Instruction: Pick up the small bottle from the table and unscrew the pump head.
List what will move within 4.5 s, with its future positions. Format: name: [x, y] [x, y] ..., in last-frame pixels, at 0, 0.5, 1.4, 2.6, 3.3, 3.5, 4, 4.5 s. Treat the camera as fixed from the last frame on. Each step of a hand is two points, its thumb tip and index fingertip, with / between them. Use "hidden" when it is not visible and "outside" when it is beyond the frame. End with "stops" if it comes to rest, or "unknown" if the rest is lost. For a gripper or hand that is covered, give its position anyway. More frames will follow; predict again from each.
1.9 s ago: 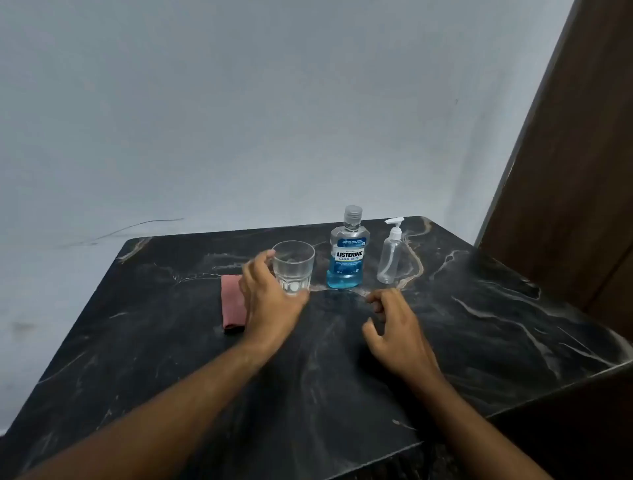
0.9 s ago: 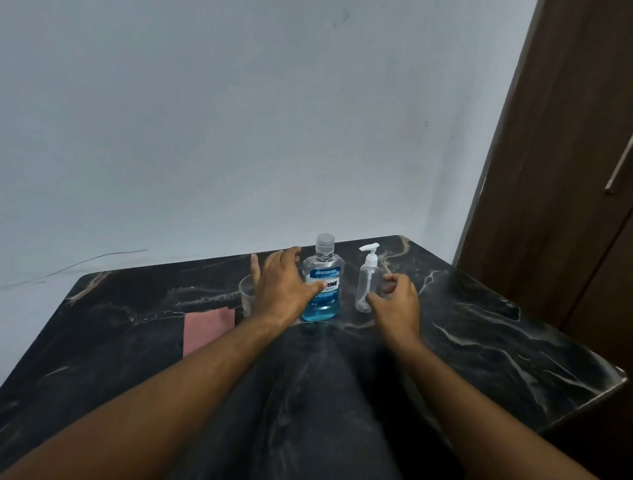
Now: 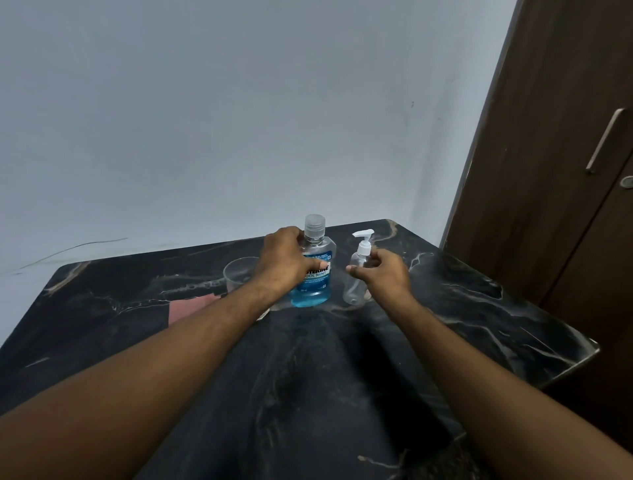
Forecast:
large Listerine mouthwash bottle: [313, 271] [289, 314] [281, 361] [277, 388] stops
small clear plastic bottle: [356, 280] [356, 331] [360, 383] [341, 433] [348, 439] [348, 425] [340, 392] [339, 385]
white pump head with tube: [364, 242] [362, 280] [365, 334] [328, 364] [328, 372] [325, 378] [184, 288] [221, 367]
translucent mouthwash bottle cap: [315, 225] [290, 254] [284, 289] stops
left hand: [328, 266]/[308, 245] [306, 309]/[291, 275] [297, 348]/[288, 295] [356, 352]/[331, 348] [353, 353]/[339, 324] [343, 346]/[333, 331] [220, 244]/[232, 267] [237, 356]/[218, 370]
right hand: [348, 269]/[359, 258] [344, 315]/[353, 301] [344, 364]/[358, 333] [312, 398]/[322, 376] [315, 398]/[324, 358] [314, 395]/[325, 345] [319, 376]/[335, 329] [326, 369]/[341, 334]

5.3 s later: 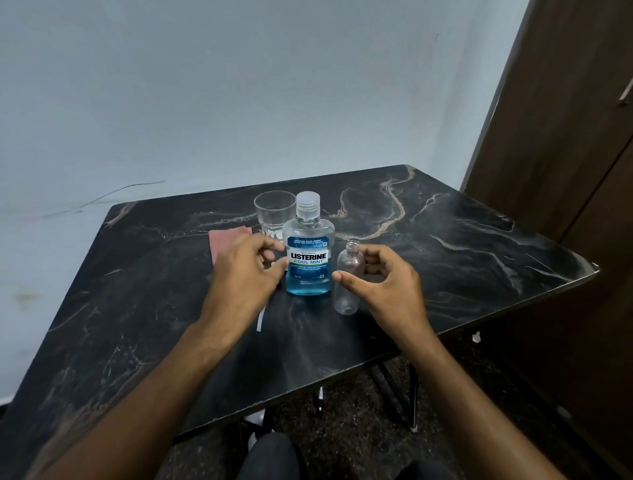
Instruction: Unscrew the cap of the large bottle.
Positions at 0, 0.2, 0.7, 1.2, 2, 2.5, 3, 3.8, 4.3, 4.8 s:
large Listerine mouthwash bottle: [309, 256] [309, 256] [309, 256] [328, 259] [344, 266] stops
small clear plastic bottle: [348, 280] [337, 282] [307, 284] [291, 274] [293, 285] stops
translucent mouthwash bottle cap: [308, 204] [308, 204] [308, 204] [331, 205] [347, 216] [349, 207] [352, 198] [393, 260] [387, 285] [386, 285]
left hand: [285, 260]/[283, 249] [319, 293]/[308, 267] [322, 295]/[305, 273] [305, 282]/[291, 266] [338, 248]/[326, 217] [344, 236]/[330, 216] [348, 237]/[332, 216] [347, 239]/[332, 219] [349, 240]/[332, 220] [300, 243]/[269, 211]
right hand: [335, 275]/[353, 249] [325, 277]/[344, 251] [319, 257]/[336, 226] [330, 260]/[338, 236] [341, 199]/[359, 197] [339, 212]/[335, 180] [352, 201]/[337, 173] [390, 263]/[400, 247] [376, 293]/[388, 266] [332, 273]/[351, 237]

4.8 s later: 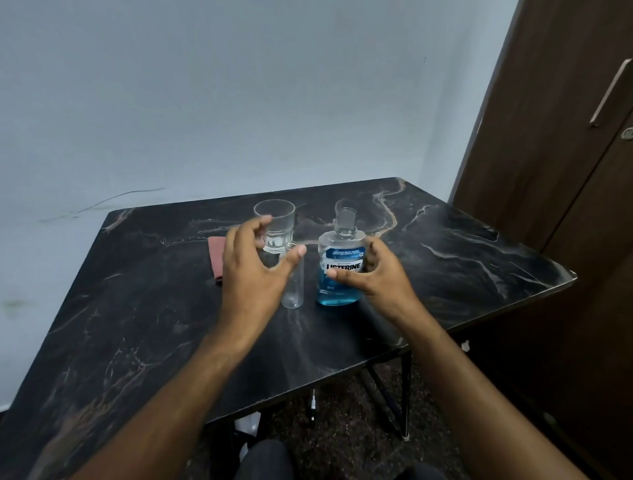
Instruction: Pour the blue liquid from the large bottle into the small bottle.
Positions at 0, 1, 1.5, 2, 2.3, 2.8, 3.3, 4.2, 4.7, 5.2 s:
large Listerine mouthwash bottle: [341, 266] [366, 238] [364, 242] [360, 239] [358, 238] [357, 237] [357, 236] [357, 232] stops
small clear plastic bottle: [293, 280] [305, 256] [305, 257] [303, 257] [300, 256] stops
left hand: [301, 247]/[271, 217] [319, 268]/[308, 248] [317, 271]/[307, 249] [315, 271]/[304, 246] [314, 272]/[302, 242] stops
right hand: [330, 276]/[347, 243] [358, 255]/[361, 215] [358, 259]/[355, 223] [357, 258]/[351, 224] [356, 255]/[350, 222] [356, 253]/[349, 221] [358, 250]/[349, 220] [360, 245]/[347, 215] [360, 241]/[345, 211] [361, 239]/[344, 209]

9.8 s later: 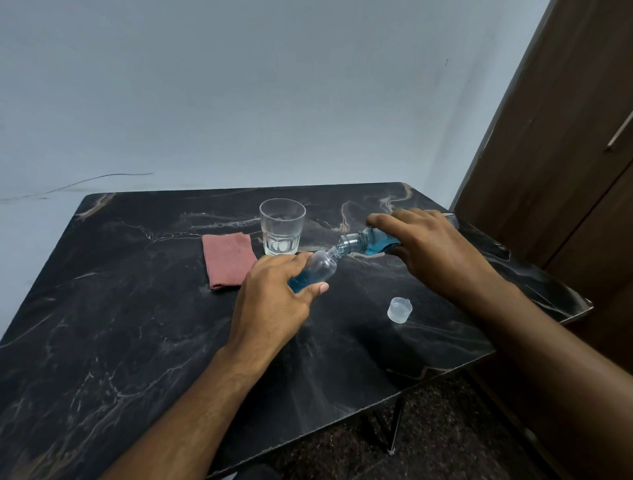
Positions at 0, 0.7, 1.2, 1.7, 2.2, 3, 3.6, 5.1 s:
right hand: [391, 250]/[366, 215] [392, 250]/[366, 215] [393, 249]/[366, 214] [395, 249]/[366, 215] [395, 248]/[365, 213] [394, 246]/[365, 213] [392, 247]/[366, 211] [372, 251]/[375, 205]

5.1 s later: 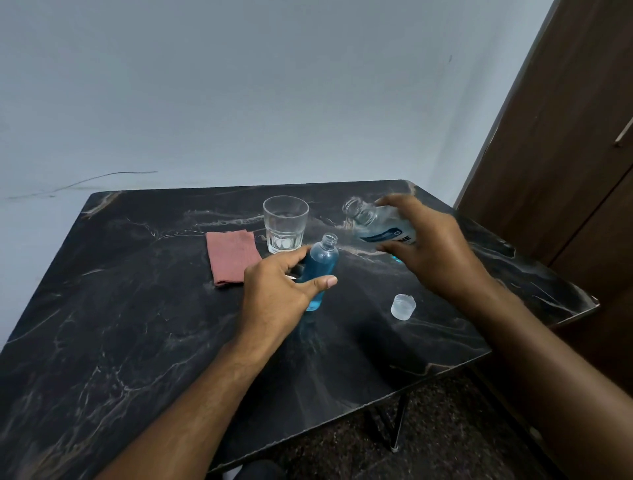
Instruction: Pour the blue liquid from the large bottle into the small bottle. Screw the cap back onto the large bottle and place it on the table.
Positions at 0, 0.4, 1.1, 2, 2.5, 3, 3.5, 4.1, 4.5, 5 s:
large Listerine mouthwash bottle: [387, 229] [379, 242] [372, 268] [376, 273] [380, 270] [377, 270] [377, 270] [378, 270] [374, 266] [369, 220]
small clear plastic bottle: [318, 271] [316, 274] [319, 279] [343, 305] stops
translucent mouthwash bottle cap: [403, 307] [403, 307] [403, 307] [426, 255] [409, 212] [390, 212] [388, 218] [388, 215] [386, 214] [377, 177]
left hand: [336, 281]/[317, 243] [333, 278]/[313, 255] [330, 284]/[312, 257] [378, 248]/[358, 214] [391, 247]/[372, 219] [387, 246]/[367, 222] [382, 246]/[366, 219] [388, 249]/[367, 223] [370, 240]/[363, 210] [311, 261]/[300, 237]
right hand: [376, 248]/[378, 201] [366, 241]/[392, 211] [358, 280]/[385, 230] [414, 269]/[427, 228] [403, 226]/[398, 187] [391, 214]/[381, 201] [369, 175]/[426, 203] [372, 228]/[381, 189] [376, 256]/[381, 239] [374, 211]/[376, 192]

